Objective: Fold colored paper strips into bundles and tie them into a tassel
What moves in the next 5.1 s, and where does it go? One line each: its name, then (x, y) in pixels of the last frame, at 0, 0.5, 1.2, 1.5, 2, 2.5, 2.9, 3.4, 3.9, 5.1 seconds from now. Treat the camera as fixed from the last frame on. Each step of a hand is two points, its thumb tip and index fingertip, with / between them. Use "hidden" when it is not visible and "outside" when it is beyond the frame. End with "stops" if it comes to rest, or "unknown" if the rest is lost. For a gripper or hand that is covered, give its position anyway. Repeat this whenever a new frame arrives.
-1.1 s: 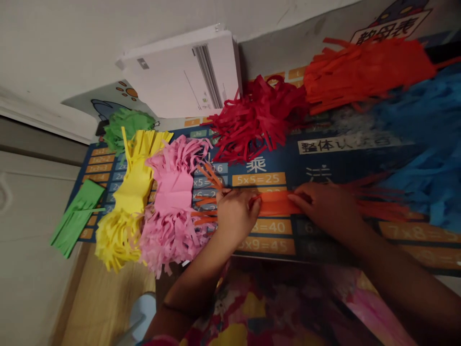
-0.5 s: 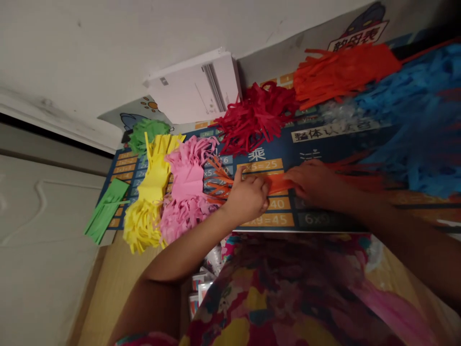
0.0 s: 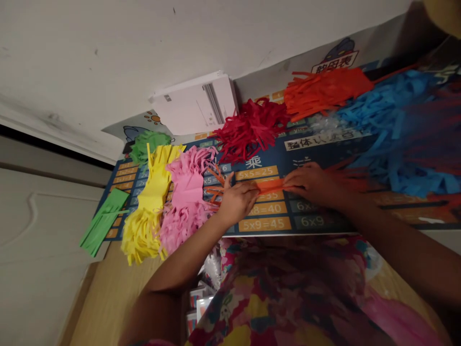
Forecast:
left hand: (257, 195)/(261, 195) (253, 189)/(252, 192) (255, 187)/(253, 181) (260, 192)/(261, 190) (258, 188)/(259, 188) (251, 187)/(252, 189) (252, 184)/(249, 187) (259, 189)/(262, 188) (261, 187)/(258, 186) (257, 187)/(262, 185)
right hand: (285, 185)/(283, 189) (284, 180)/(289, 184) (283, 178)/(288, 176) (296, 175)/(294, 180) (278, 186)/(277, 183) (286, 181)/(286, 181) (286, 175)/(289, 180) (282, 184)/(279, 186) (274, 179)/(278, 183) (284, 178)/(280, 180)

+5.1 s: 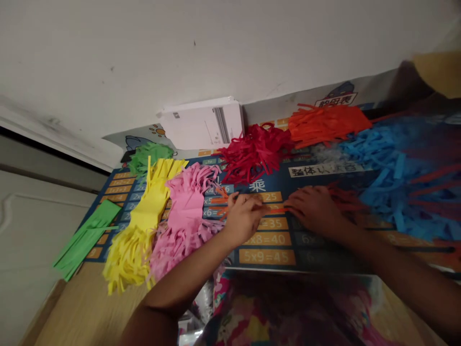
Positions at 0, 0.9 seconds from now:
orange fringed paper strip: (274, 210) (297, 278)
left hand: (261, 213)/(267, 211) (294, 284)/(303, 280)
right hand: (290, 206)/(286, 207) (302, 291)/(304, 281)

